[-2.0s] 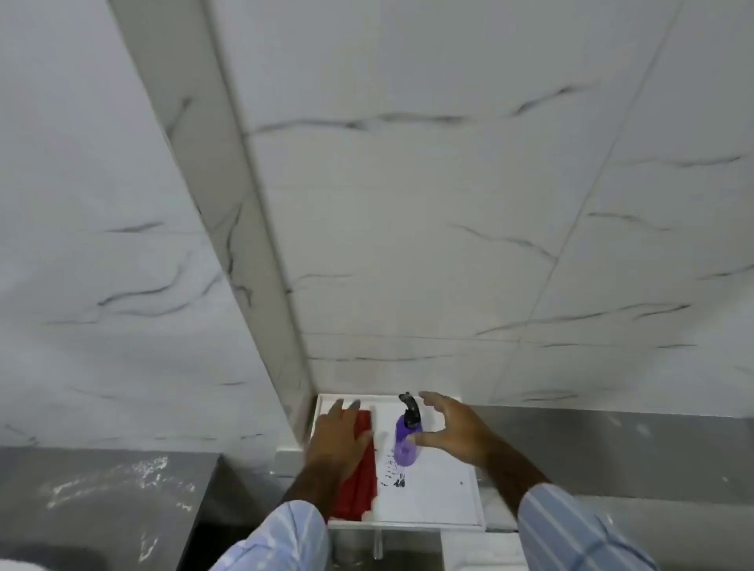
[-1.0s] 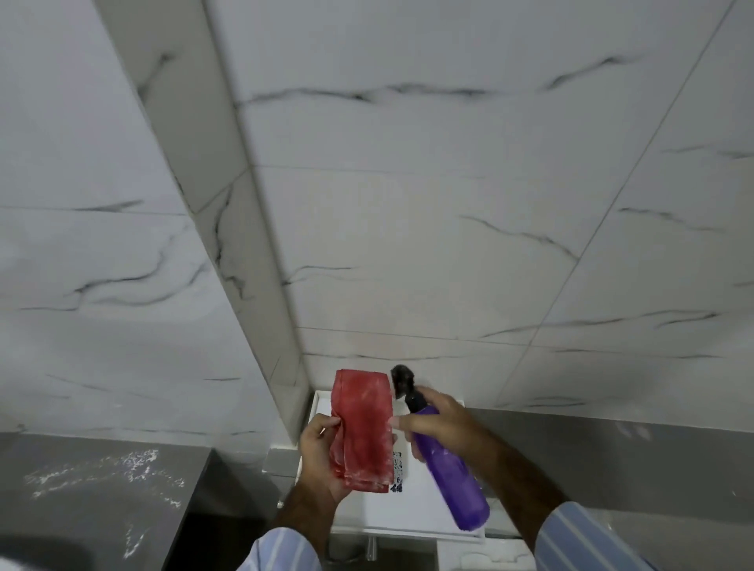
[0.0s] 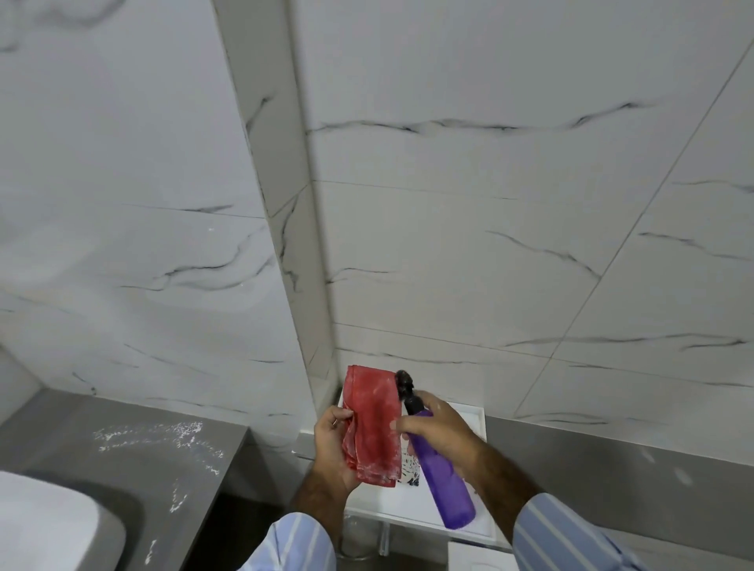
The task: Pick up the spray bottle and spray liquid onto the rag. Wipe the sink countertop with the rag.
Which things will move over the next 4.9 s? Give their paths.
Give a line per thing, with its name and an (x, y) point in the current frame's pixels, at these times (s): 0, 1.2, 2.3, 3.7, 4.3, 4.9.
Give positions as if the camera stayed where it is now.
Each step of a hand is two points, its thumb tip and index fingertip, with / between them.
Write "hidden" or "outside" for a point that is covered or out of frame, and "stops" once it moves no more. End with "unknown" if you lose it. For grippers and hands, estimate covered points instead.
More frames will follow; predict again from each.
red folded rag: (372, 425) (296, 492) (80, 464) (129, 435) (175, 456) (166, 495)
purple spray bottle: (437, 461) (416, 423) hidden hidden hidden hidden
left hand: (357, 415)/(380, 406) (296, 497)/(316, 472) (36, 464)/(52, 461) outside outside outside
right hand: (394, 431)/(396, 412) (319, 423)/(316, 428) (97, 467)/(93, 468) (121, 441)/(126, 415) (162, 470)/(164, 442) (168, 507)/(158, 477)

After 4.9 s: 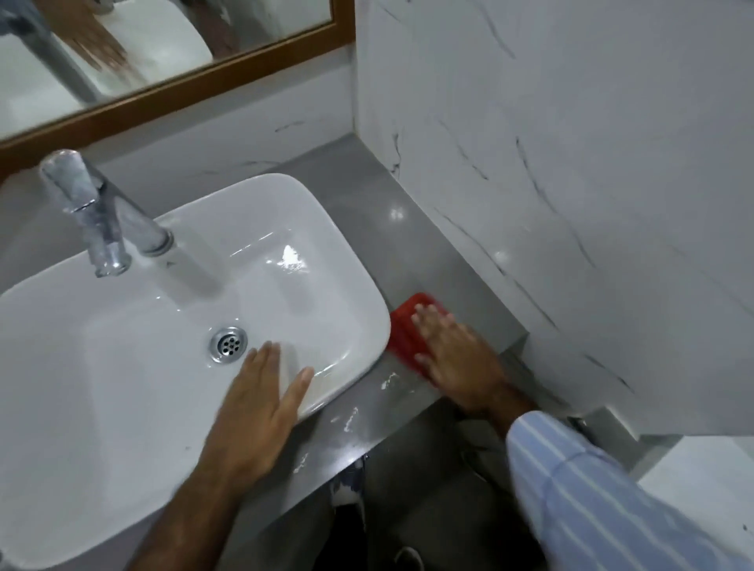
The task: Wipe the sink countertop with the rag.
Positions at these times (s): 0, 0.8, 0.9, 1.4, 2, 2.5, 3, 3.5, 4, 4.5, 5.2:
red folded rag: (422, 338) (387, 388) (323, 431) (262, 480) (133, 570) (56, 468) (18, 505) (36, 558) outside outside outside
left hand: (304, 378)/(279, 344) (140, 456)/(147, 431) (136, 461)/(149, 425) (47, 486)/(81, 448) outside outside outside outside outside outside outside
right hand: (419, 353)/(422, 314) (370, 400)/(397, 365) (304, 448)/(328, 408) (241, 504)/(269, 457) outside/(128, 534) (25, 474)/(61, 426) outside/(6, 460) outside/(21, 507) outside outside outside

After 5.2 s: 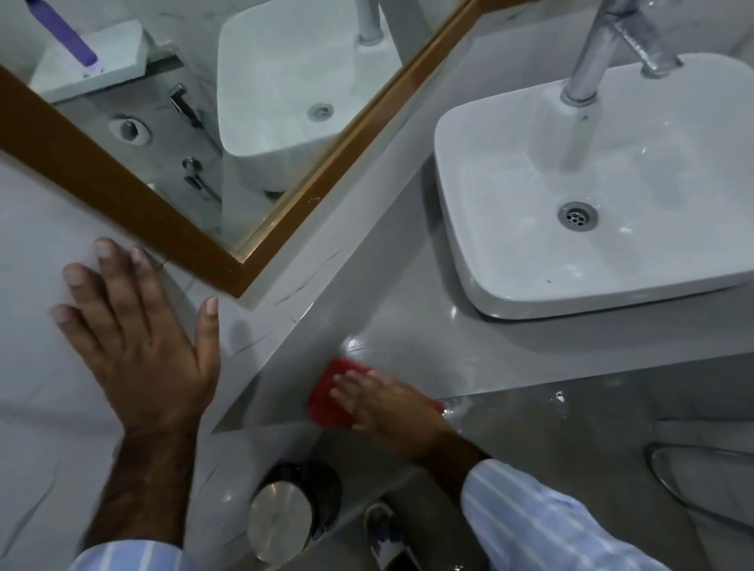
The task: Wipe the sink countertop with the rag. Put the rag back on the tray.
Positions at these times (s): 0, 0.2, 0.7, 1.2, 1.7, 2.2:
red folded rag: (359, 398) (445, 368) (401, 386) (461, 381) (509, 396) outside
left hand: (204, 299)/(122, 253) (203, 298)/(119, 252) (281, 352)/(232, 313) (419, 370)/(394, 351) (468, 393)/(463, 389) outside
right hand: (360, 422)/(339, 385) (443, 382)/(443, 345) (388, 412)/(364, 381) (505, 397)/(534, 405) (549, 401)/(560, 402) outside

